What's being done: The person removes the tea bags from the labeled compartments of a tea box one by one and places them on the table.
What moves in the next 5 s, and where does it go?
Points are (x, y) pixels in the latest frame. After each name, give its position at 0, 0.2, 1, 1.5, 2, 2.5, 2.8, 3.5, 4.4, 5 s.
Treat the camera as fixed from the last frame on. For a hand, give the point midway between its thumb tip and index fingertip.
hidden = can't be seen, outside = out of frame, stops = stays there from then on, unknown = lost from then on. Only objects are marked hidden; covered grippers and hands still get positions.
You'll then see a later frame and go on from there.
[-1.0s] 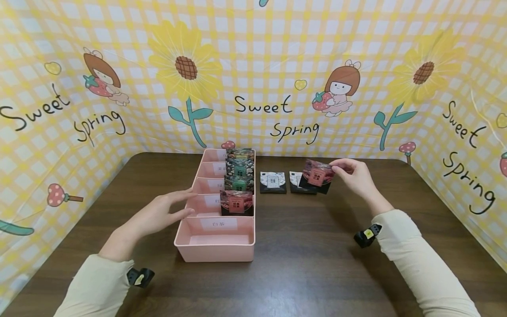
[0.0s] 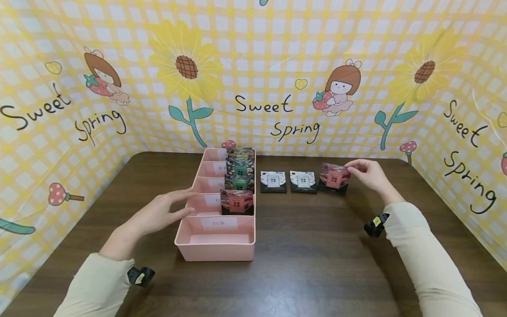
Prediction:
right hand: (337, 167) (337, 168) (336, 167) (334, 168) (331, 169) (330, 170) (331, 168) (323, 158) (302, 163) (286, 171)

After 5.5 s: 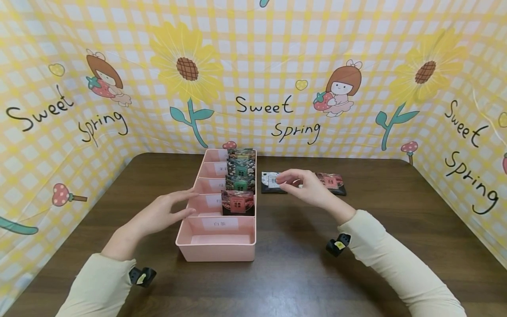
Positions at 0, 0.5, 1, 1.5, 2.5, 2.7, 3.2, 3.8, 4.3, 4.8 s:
red and black tea bag: (238, 203) (238, 203) (238, 203) (238, 203) (237, 197) (237, 194) (239, 186) (243, 185) (250, 182) (261, 181)
right hand: (269, 182) (253, 189) (246, 190) (241, 191) (244, 182) (245, 179) (249, 172) (254, 169) (261, 169) (272, 168)

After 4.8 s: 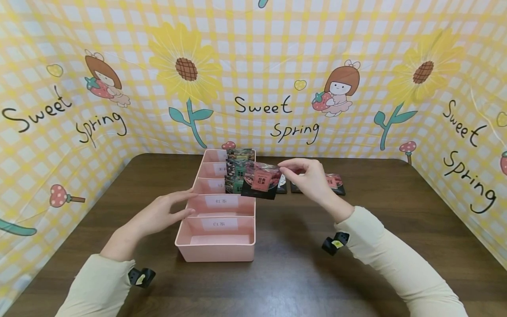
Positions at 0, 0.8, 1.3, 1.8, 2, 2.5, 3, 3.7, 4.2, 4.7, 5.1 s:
red and black tea bag: (261, 180) (280, 178) (282, 188) (279, 196) (278, 198) (276, 203) (275, 207) stops
right hand: (271, 168) (290, 166) (289, 176) (284, 181) (283, 183) (280, 188) (277, 192) (277, 193) (278, 187) (276, 183) (273, 182)

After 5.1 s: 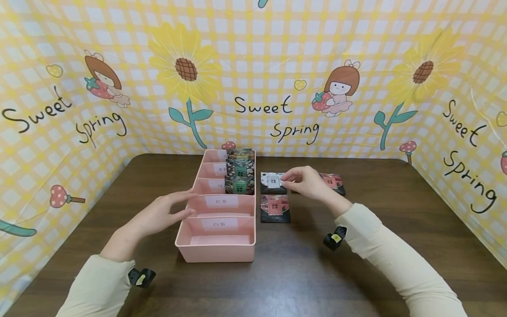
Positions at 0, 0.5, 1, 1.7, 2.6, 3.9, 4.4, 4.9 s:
green and black tea bag: (239, 185) (239, 185) (239, 185) (239, 185) (239, 185) (238, 177) (241, 174) (251, 171)
right hand: (273, 182) (261, 178) (250, 173) (244, 175) (242, 175) (244, 164) (249, 162) (260, 160)

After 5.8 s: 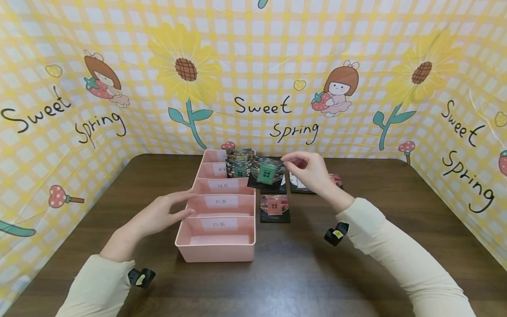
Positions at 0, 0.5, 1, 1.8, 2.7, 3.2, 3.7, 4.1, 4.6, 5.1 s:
green and black tea bag: (266, 173) (276, 174) (284, 176) (298, 182) (305, 193) (310, 198) (309, 202) (308, 203) (307, 205) (306, 208)
right hand: (274, 162) (283, 163) (292, 165) (306, 172) (311, 181) (315, 184) (313, 187) (311, 188) (309, 189) (307, 192)

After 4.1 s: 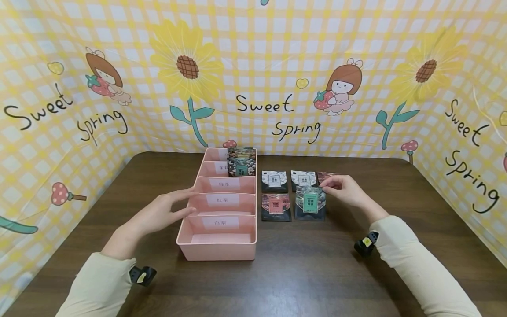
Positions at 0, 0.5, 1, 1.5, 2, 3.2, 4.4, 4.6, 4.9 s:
right hand: (313, 188) (310, 188) (308, 191) (307, 192) (307, 193) (307, 182) (288, 174) (283, 172) (274, 167)

